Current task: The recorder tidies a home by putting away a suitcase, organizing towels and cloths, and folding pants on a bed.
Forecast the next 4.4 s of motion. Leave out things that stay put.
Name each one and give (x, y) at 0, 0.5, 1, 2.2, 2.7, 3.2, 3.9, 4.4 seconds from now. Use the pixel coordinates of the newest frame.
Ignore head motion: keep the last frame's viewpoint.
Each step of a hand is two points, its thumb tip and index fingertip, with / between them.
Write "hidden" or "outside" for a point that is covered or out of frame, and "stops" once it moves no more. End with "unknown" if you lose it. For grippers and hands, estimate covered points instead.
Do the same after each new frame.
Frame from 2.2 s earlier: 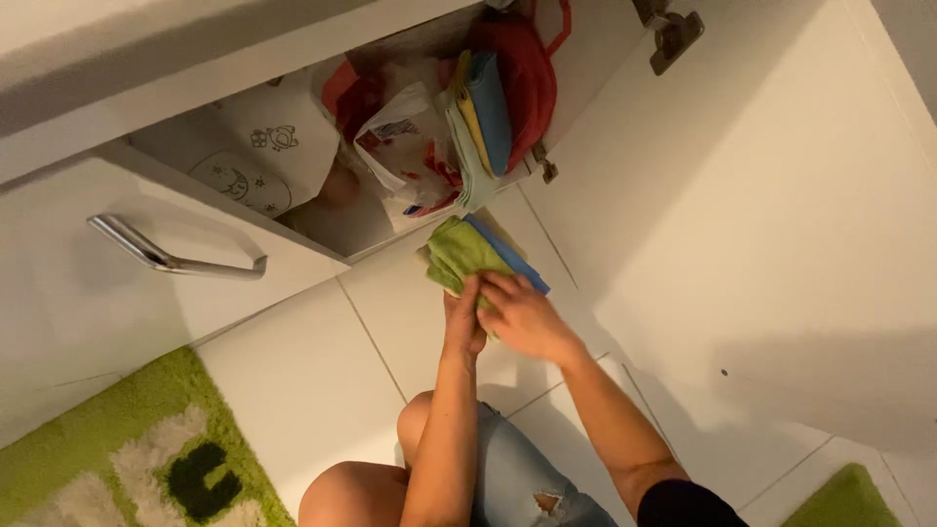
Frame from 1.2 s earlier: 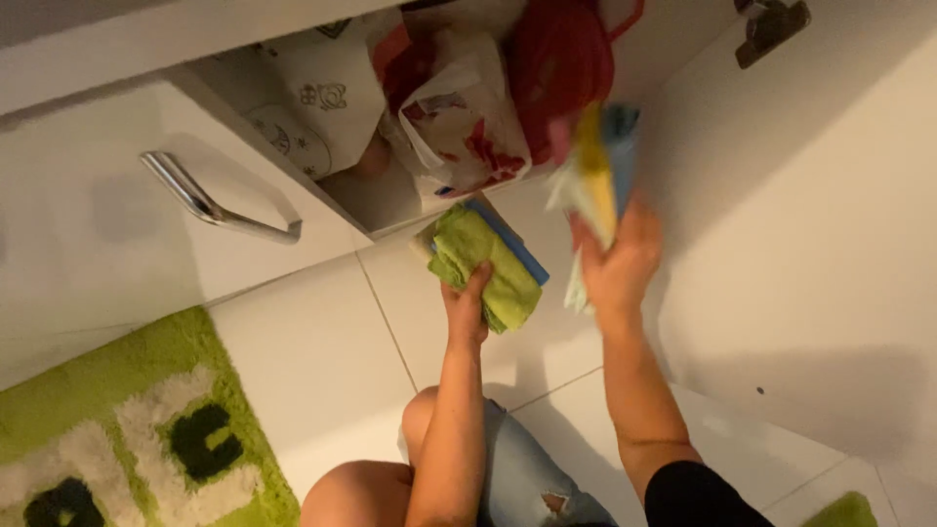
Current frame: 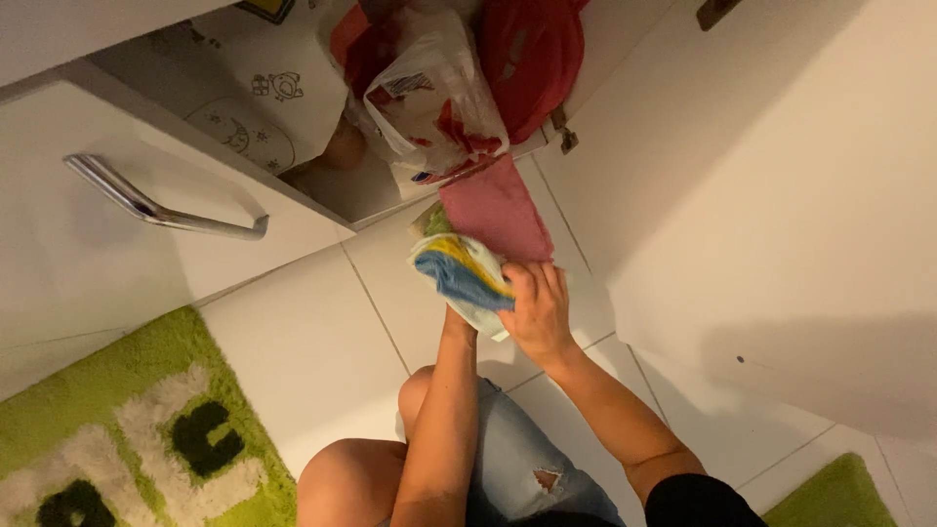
stack of green, blue and beige cloths: (433, 221) (445, 237) (453, 241) (529, 286) (547, 275) (485, 201) (465, 199) (497, 145)
stack of blue, yellow, mint and pink cloths: (471, 271) (539, 243) (529, 251) (535, 204) (555, 188) (501, 107) (433, 80) (435, 78)
left hand: (467, 263)/(474, 240) (481, 265)/(470, 236) (483, 261)/(465, 236) (515, 306)/(475, 217) (525, 303)/(468, 205) (477, 197)/(446, 165) (462, 202)/(421, 171) (499, 152)/(459, 148)
right hand: (497, 296)/(509, 258) (540, 250)/(541, 212) (534, 265)/(536, 235) (545, 300)/(586, 198) (544, 274)/(552, 207) (494, 201)/(519, 132) (472, 158)/(502, 54) (502, 138)/(495, 18)

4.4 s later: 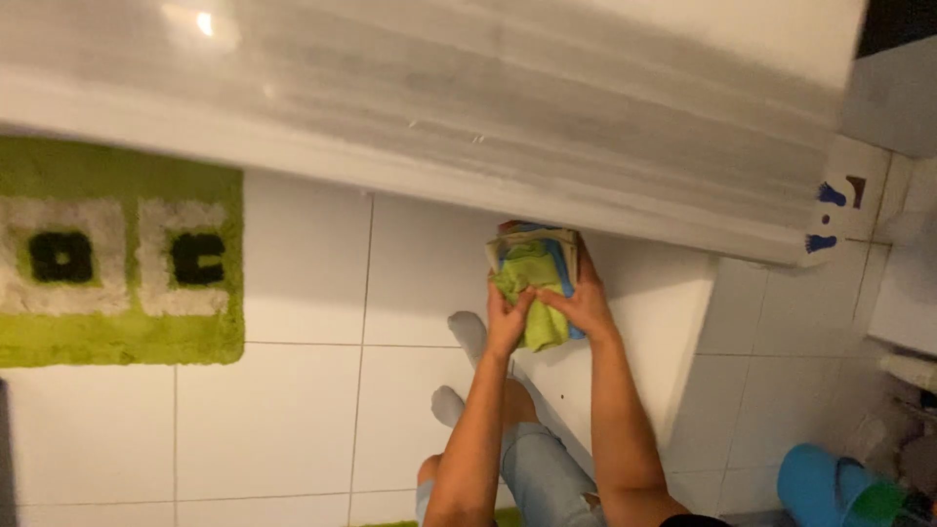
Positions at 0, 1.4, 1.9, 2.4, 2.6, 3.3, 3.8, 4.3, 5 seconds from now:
stack of green, blue and beige cloths: (534, 285) (570, 110) (540, 149) (528, 152) (529, 157) (520, 163) (542, 151) (530, 180) (530, 180)
left hand: (533, 287)/(514, 265) (500, 182)/(479, 151) (516, 195)/(491, 167) (519, 187)/(503, 165) (516, 187)/(503, 171) (495, 199)/(482, 183) (477, 199)/(464, 192) (476, 207)/(471, 200) (527, 356)/(527, 343)
right hand: (539, 291)/(574, 231) (561, 131)/(604, 109) (563, 133)/(569, 116) (527, 157)/(539, 133) (518, 147)/(533, 119) (523, 164)/(538, 139) (513, 186)/(525, 165) (512, 209)/(510, 204) (670, 371)/(702, 364)

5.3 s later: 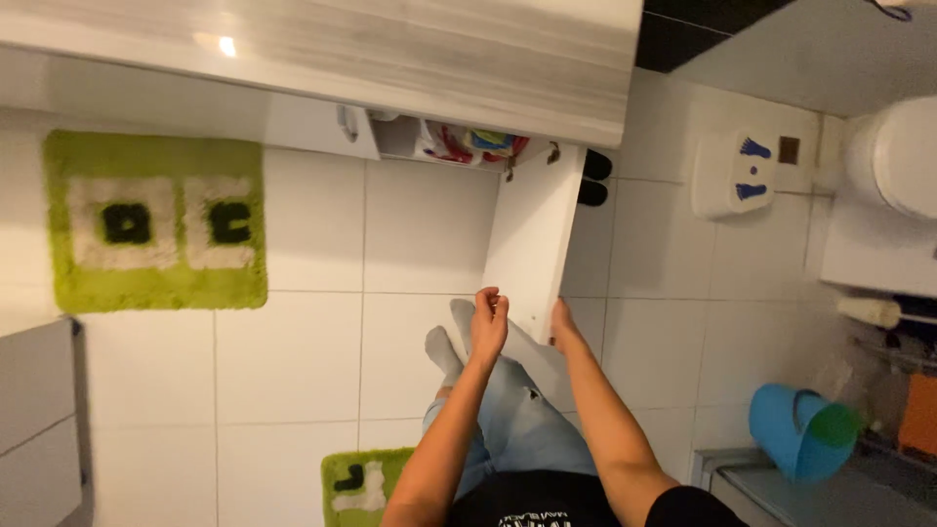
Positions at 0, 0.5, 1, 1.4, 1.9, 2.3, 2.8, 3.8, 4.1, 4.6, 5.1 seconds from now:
white cabinet door: (533, 242) (453, 180) (441, 137) (441, 137) hidden hidden hidden hidden hidden hidden hidden
left hand: (502, 299)/(496, 293) (379, 220)/(362, 216) (350, 164)/(331, 160) (289, 375)/(278, 376) outside outside outside outside outside outside outside
right hand: (552, 295)/(536, 301) (384, 224)/(386, 205) (373, 145)/(386, 128) (300, 364)/(298, 357) outside outside outside outside outside outside outside

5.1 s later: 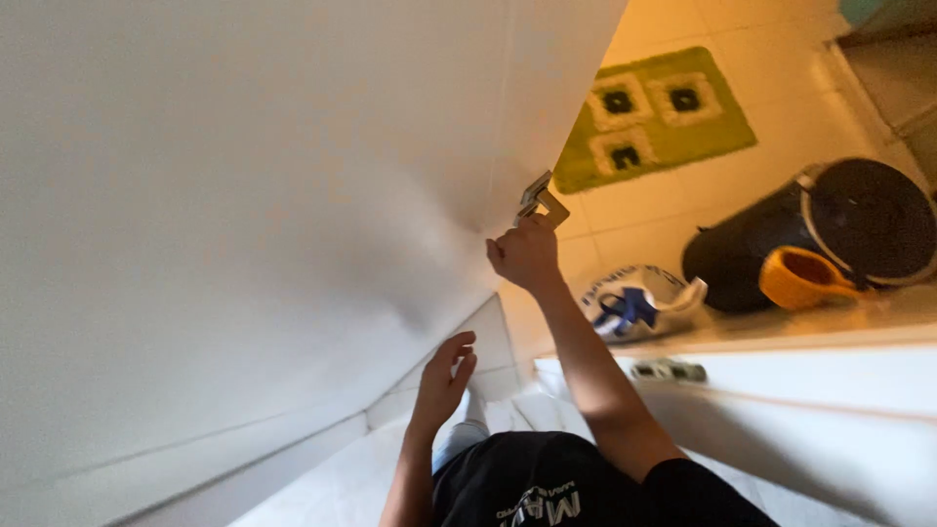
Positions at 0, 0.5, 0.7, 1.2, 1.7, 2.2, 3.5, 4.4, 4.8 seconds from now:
white room door with metal handle: (293, 205) (389, 295) (397, 308) (432, 331) (432, 331) (432, 331) hidden hidden hidden
left hand: (472, 356)/(470, 334) (536, 487)/(533, 464) (541, 514)/(541, 489) outside outside outside outside outside outside
right hand: (490, 241)/(508, 253) (547, 383)/(563, 403) (556, 410)/(572, 432) (590, 520)/(597, 511) (858, 491)/(911, 479) (781, 452)/(808, 426) outside outside outside

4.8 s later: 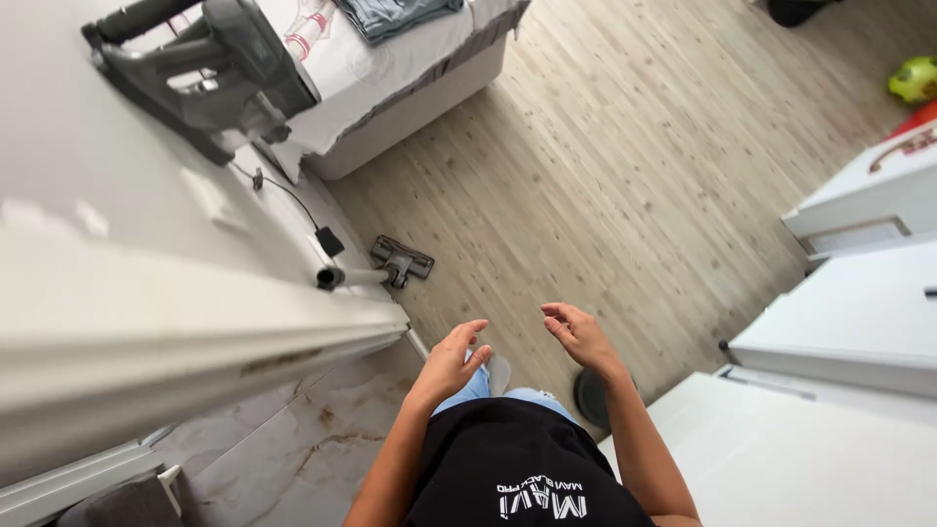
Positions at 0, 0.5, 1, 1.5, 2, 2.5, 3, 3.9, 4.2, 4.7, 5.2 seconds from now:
folded light grey pants: hidden outside outside outside outside outside outside (374, 373) outside outside outside
left hand: (488, 352)/(483, 326) (460, 81)/(455, 70) outside outside outside outside outside/(359, 21) (400, 419)/(395, 436) outside outside outside
right hand: (547, 320)/(544, 308) (508, 78)/(506, 76) outside outside outside outside outside (288, 357)/(297, 356) (226, 520)/(238, 502) outside outside

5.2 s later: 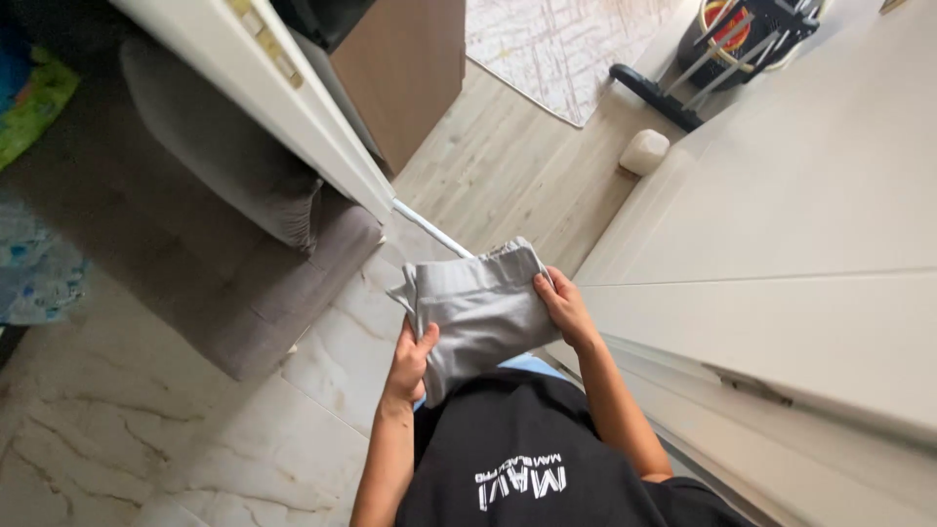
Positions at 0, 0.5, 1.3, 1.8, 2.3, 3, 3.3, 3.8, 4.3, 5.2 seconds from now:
folded light grey pants: (476, 315) (516, 73) outside outside outside outside outside outside outside hidden
left hand: (435, 322)/(428, 296) (474, 35)/(477, 33) outside outside outside outside outside outside outside outside
right hand: (536, 279)/(527, 273) (584, 54)/(573, 65) outside outside outside outside outside outside outside outside

